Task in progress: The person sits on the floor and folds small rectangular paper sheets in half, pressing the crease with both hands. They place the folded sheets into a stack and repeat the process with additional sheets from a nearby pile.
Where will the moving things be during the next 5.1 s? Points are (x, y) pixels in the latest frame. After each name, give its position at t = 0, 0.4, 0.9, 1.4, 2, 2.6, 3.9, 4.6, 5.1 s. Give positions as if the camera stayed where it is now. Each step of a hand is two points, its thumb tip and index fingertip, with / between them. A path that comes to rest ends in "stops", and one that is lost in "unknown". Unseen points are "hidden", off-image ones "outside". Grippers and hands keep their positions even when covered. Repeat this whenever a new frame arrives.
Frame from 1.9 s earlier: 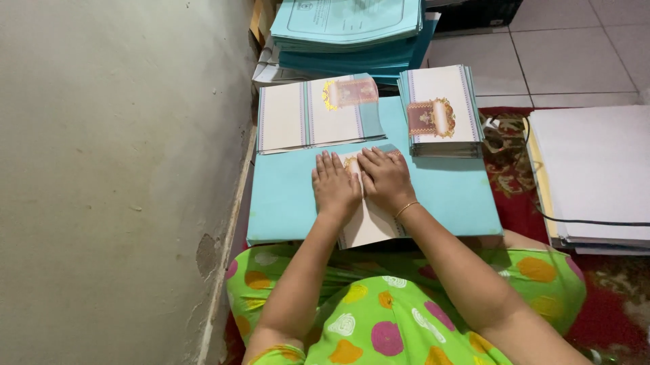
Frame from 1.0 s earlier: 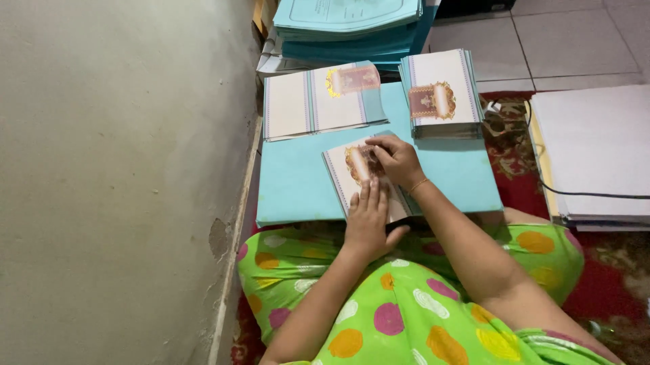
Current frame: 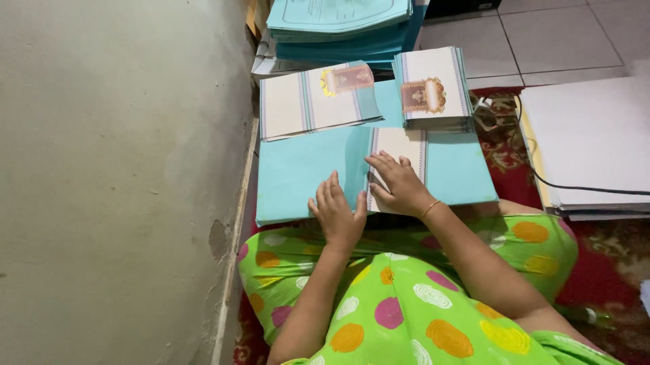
cream and teal invitation card: (391, 169) (377, 184) (370, 181) stops
left hand: (363, 193)/(336, 173) (344, 226)/(334, 239) (360, 217)/(359, 207) (373, 184)/(357, 175) (392, 205)/(354, 172) (396, 225)/(354, 189) (393, 202)/(352, 164) (385, 170)/(350, 144) (371, 160)/(351, 142)
right hand: (369, 186)/(366, 160) (363, 201)/(354, 174) (372, 178)/(359, 157) (362, 177)/(355, 157) (360, 179)/(353, 160) (360, 179)/(353, 159) (362, 180)/(354, 160) (362, 181)/(356, 160) (383, 212)/(389, 183)

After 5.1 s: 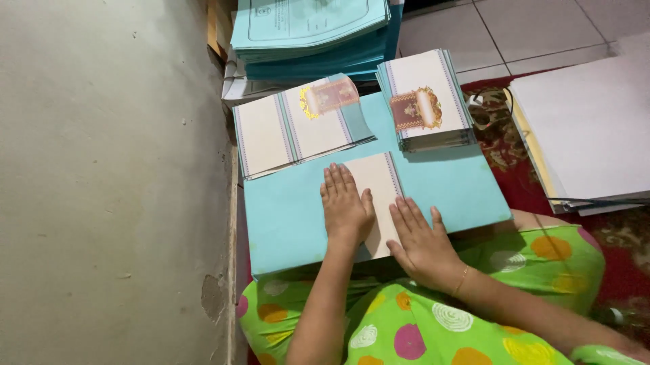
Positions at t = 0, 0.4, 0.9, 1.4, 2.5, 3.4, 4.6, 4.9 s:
left hand: (368, 189)/(343, 169) (365, 190)/(344, 168) (365, 189)/(344, 167) (366, 190)/(344, 167) (370, 191)/(345, 168) (347, 202)/(314, 187) (352, 206)/(331, 181) (348, 204)/(325, 182)
right hand: (388, 244)/(391, 209) (384, 231)/(386, 199) (372, 191)/(376, 162) (367, 180)/(373, 153) (371, 184)/(370, 159) (358, 192)/(379, 163) (379, 187)/(383, 162) (378, 188)/(382, 164)

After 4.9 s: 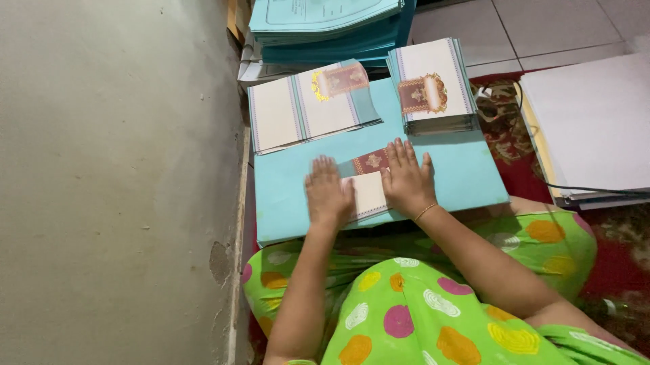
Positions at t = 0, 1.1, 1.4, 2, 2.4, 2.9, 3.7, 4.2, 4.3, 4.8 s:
left hand: (353, 182)/(332, 161) (347, 230)/(327, 217) (357, 240)/(354, 250) (370, 197)/(353, 165) (361, 190)/(352, 165) (360, 191)/(348, 165) (359, 192)/(348, 165) (359, 192)/(348, 165) (360, 193)/(348, 165) (384, 216)/(382, 183)
right hand: (383, 169)/(388, 146) (367, 267)/(345, 216) (376, 246)/(353, 223) (403, 156)/(395, 140) (375, 169)/(379, 148) (363, 193)/(352, 172) (366, 187)/(366, 162) (376, 174)/(377, 149) (373, 178)/(374, 153) (381, 172)/(380, 148)

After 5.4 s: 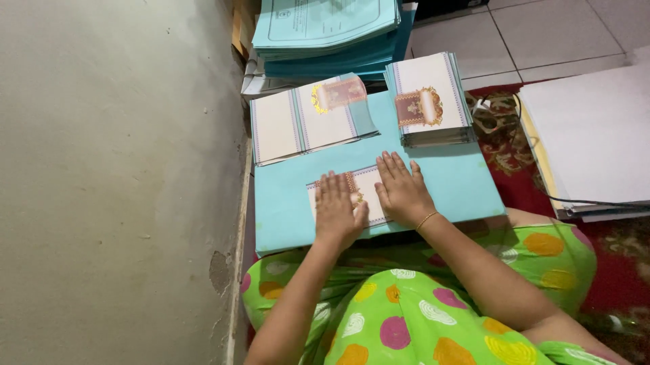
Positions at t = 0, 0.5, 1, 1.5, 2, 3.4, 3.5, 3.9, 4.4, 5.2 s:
cream and teal invitation card: (361, 200) (360, 200) (359, 199) (361, 199) (360, 202) (425, 90) stops
left hand: (366, 203)/(344, 177) (381, 206)/(367, 179) (340, 187)/(318, 170) (359, 198)/(331, 177) (344, 204)/(326, 168) (407, 103)/(393, 92) (403, 101)/(392, 91) (271, 130)/(249, 125) (266, 141)/(250, 134) (257, 120)/(258, 111)
right hand: (375, 183)/(377, 161) (375, 184)/(377, 160) (376, 183)/(377, 160) (375, 183)/(376, 160) (372, 187)/(371, 161) (441, 116)/(464, 94) (442, 116)/(463, 95) (396, 116)/(401, 95) (314, 146)/(304, 130) (307, 146)/(303, 125)

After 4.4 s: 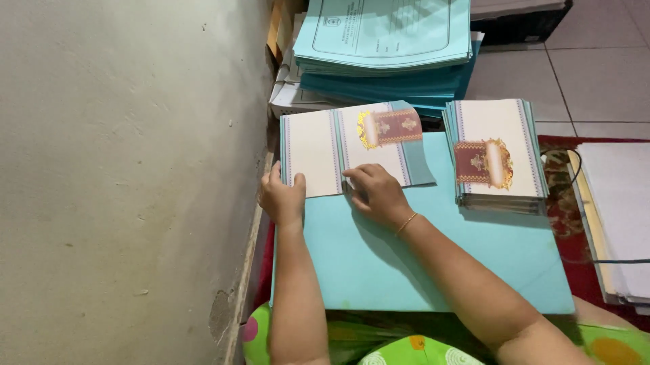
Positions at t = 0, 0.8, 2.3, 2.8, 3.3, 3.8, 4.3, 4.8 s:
cream and teal invitation card: (350, 149) (354, 148) (357, 173) (387, 253) (376, 251) (374, 257) stops
left hand: (297, 178)/(279, 165) (297, 160)/(298, 149) (282, 180)/(276, 168) (359, 265)/(344, 238) (386, 274)/(364, 237) (387, 266)/(363, 238) (396, 266)/(365, 231) (396, 263)/(365, 228)
right hand: (353, 194)/(345, 174) (347, 195)/(346, 169) (353, 229)/(348, 209) (395, 327)/(383, 303) (406, 269)/(419, 231) (414, 329)/(421, 277) (410, 316)/(423, 268) (399, 263)/(416, 225)

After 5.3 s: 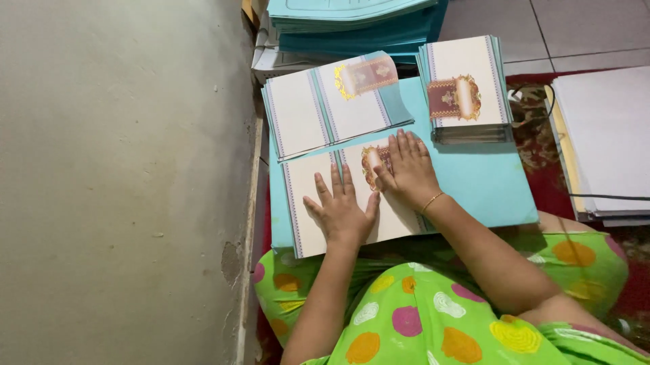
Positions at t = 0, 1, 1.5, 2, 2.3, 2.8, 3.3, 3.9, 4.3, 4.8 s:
left hand: (375, 193)/(345, 168) (371, 231)/(374, 190) (370, 222)/(369, 180) (376, 224)/(375, 183) (399, 275)/(403, 220) (406, 263)/(397, 208) (408, 251)/(387, 200) (378, 191)/(348, 169) stops
right hand: (374, 169)/(390, 138) (381, 170)/(390, 141) (382, 172)/(389, 143) (381, 172)/(389, 143) (381, 172)/(389, 143) (382, 171)/(389, 143) (382, 172)/(389, 143) (383, 182)/(393, 150) (378, 200)/(393, 165) (392, 234)/(406, 195)

